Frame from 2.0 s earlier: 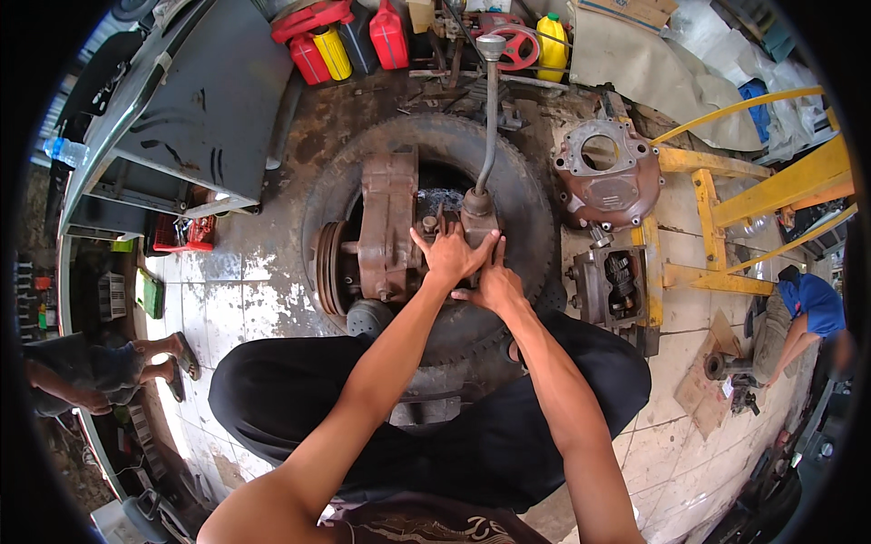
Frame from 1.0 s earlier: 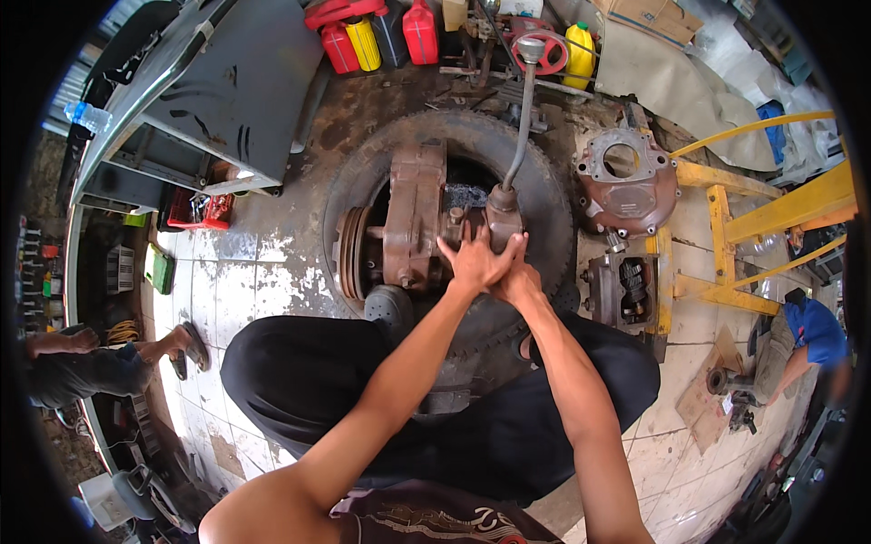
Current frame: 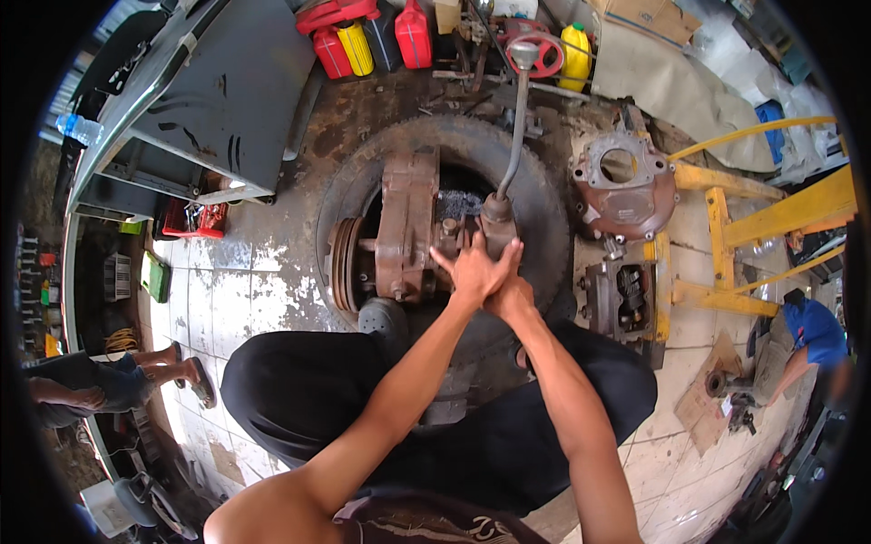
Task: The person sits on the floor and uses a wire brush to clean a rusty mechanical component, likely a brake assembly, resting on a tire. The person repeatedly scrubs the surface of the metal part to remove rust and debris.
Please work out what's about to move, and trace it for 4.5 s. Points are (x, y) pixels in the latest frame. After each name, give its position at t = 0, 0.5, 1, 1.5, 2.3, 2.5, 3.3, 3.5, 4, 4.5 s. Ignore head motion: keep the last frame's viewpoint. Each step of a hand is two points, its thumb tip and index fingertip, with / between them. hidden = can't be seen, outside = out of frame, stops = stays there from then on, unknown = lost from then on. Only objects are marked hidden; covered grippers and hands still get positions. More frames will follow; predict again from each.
brown sandpaper sheet: (471, 233) (470, 231) (470, 230) (469, 229) (478, 267) (474, 260) (466, 252) (467, 254) (473, 252) (464, 248)
left hand: (511, 239)/(469, 222) (508, 232)/(469, 222) (491, 248)/(475, 229) (465, 232)/(470, 223) (503, 307)/(497, 273) (497, 298)/(496, 263) (475, 283)/(477, 263) (474, 284)/(478, 262) (491, 301)/(481, 264) (478, 287)/(477, 253)
right hand: (468, 298)/(498, 240) (464, 302)/(507, 239) (470, 297)/(511, 240) (485, 276)/(509, 241) (501, 256)/(505, 264) (504, 255)/(505, 259) (476, 262)/(479, 248) (477, 262)/(481, 252) (490, 258)/(493, 251) (491, 253)/(490, 250)

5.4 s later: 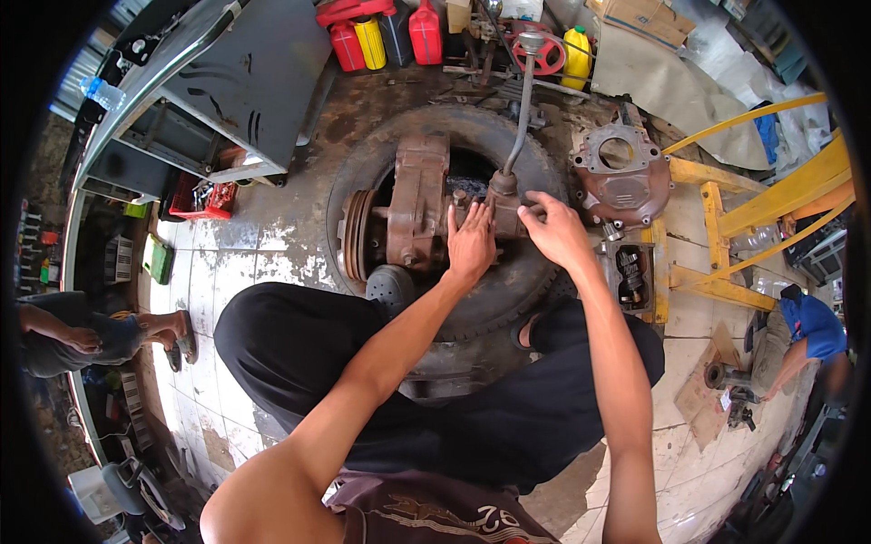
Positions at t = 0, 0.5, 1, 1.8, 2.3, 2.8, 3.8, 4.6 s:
left hand: (490, 224)/(487, 206) (508, 225)/(480, 192) (504, 227)/(480, 198) (517, 225)/(475, 201) (516, 219)/(474, 198) (516, 234)/(480, 206) stops
right hand: (522, 211)/(530, 199) (514, 248)/(521, 231) (513, 246)/(518, 231) (504, 279)/(509, 251) (497, 285)/(501, 254) (511, 277)/(516, 250) stops

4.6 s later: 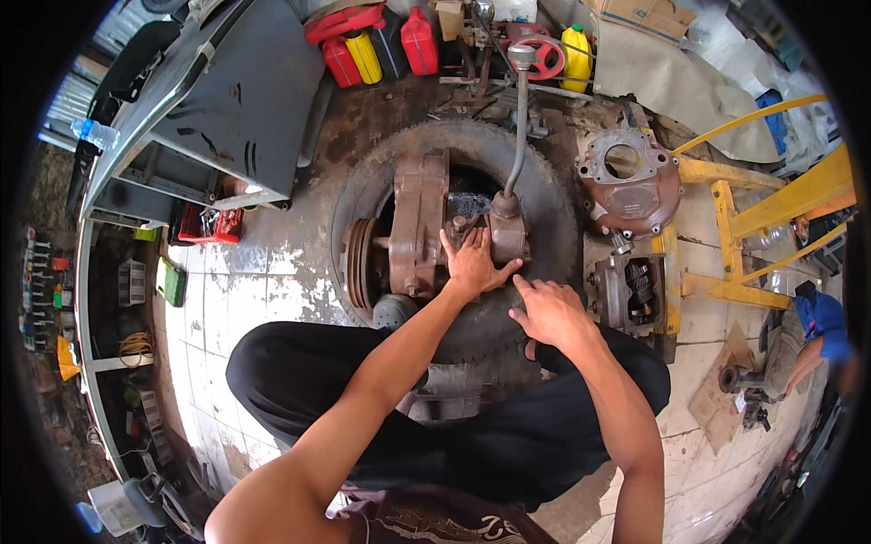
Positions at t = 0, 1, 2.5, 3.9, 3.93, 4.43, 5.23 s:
right hand: (517, 309)/(522, 275) (513, 317)/(517, 278) (519, 323)/(525, 287) (523, 328)/(527, 292) (524, 329)/(529, 294) (516, 320)/(523, 286) (519, 328)/(524, 292)

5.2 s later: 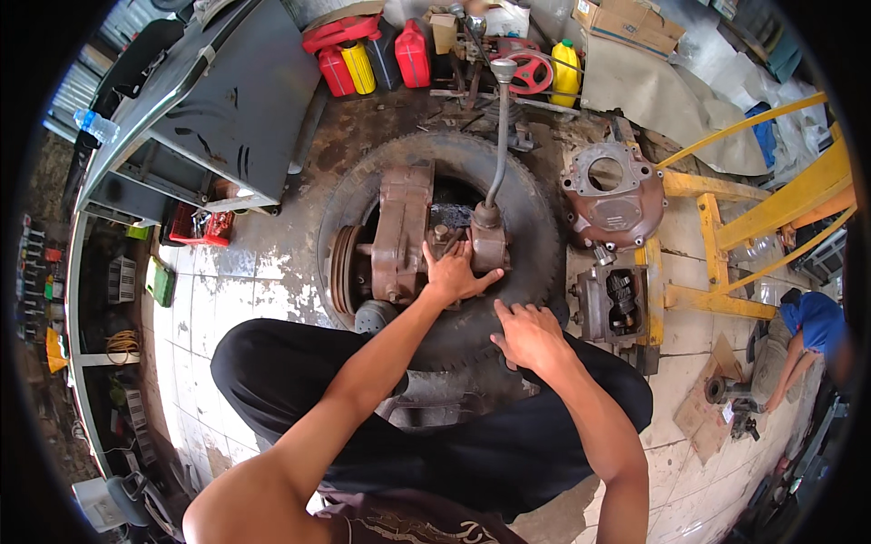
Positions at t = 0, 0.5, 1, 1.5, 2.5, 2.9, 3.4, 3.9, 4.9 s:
left hand: (500, 267)/(459, 230) (502, 253)/(459, 226) (499, 256)/(459, 222) (507, 268)/(462, 235) (501, 263)/(457, 231) (497, 253)/(455, 224) (502, 260)/(461, 233) (500, 242)/(459, 223) (502, 247)/(459, 223)
right hand: (494, 337)/(499, 301) (487, 337)/(493, 302) (490, 335)/(495, 301) (503, 332)/(510, 299) (499, 339)/(506, 306) (497, 338)/(504, 305) (490, 349)/(495, 313) (479, 347)/(484, 308) (492, 343)/(498, 308)

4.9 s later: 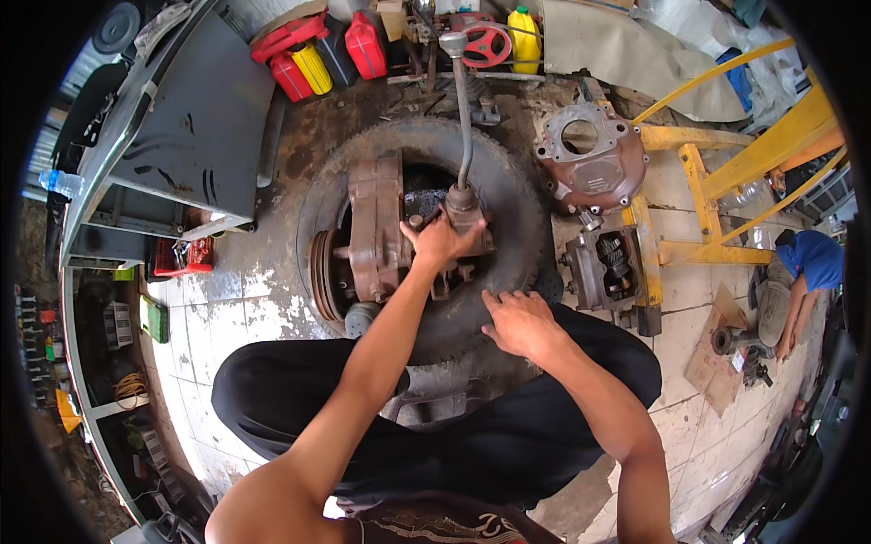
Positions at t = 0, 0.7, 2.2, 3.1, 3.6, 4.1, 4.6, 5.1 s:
left hand: (484, 228)/(437, 209) (483, 237)/(438, 213) (488, 252)/(439, 218) (479, 209)/(439, 218) (484, 228)/(443, 220) (443, 245)/(438, 219) (431, 225)/(421, 220) (437, 252)/(440, 225)
right hand: (486, 329)/(488, 292) (487, 327)/(487, 289) (478, 332)/(476, 294) (471, 331)/(468, 294) (475, 336)/(473, 296) (484, 324)/(485, 287) stops

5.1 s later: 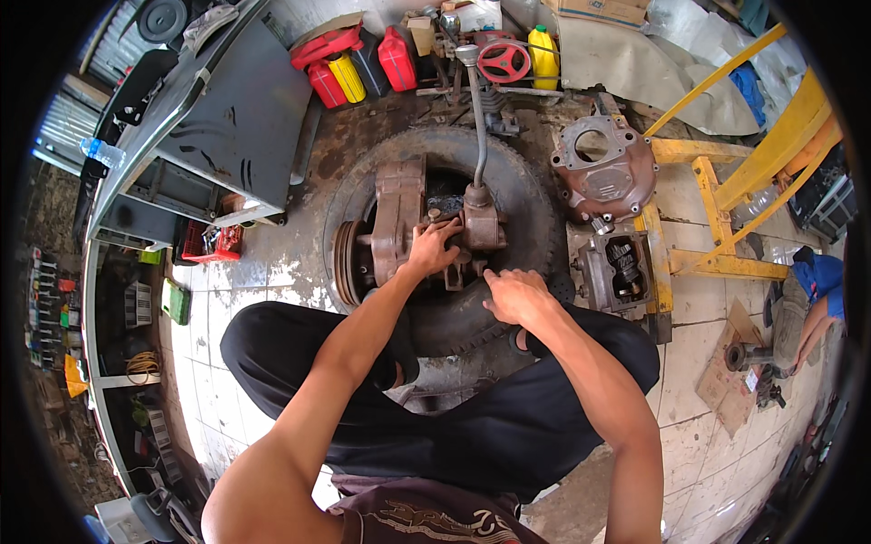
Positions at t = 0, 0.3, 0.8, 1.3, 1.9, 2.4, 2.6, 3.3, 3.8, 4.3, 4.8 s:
brown sandpaper sheet: (448, 230) (446, 226) (450, 223) (454, 222) (458, 220) (448, 215) (449, 214) (450, 231) (486, 235) (495, 238) (494, 243)
left hand: (454, 248)/(458, 224) (453, 234)/(455, 217) (471, 235)/(461, 220) (500, 246)/(456, 214) (501, 241)/(457, 212) (501, 234)/(458, 212) (498, 230)/(452, 209) (466, 243)/(460, 227) (472, 225)/(482, 214) (480, 222)/(492, 218) (465, 203)/(479, 229)
right hand: (487, 304)/(492, 276) (486, 303)/(490, 276) (484, 307)/(488, 276) (472, 327)/(472, 290) (468, 319)/(458, 274) (470, 324)/(463, 280) (469, 324)/(462, 283) (480, 318)/(481, 282) (509, 232)/(523, 206) (508, 230)/(507, 225) (502, 234)/(505, 231)

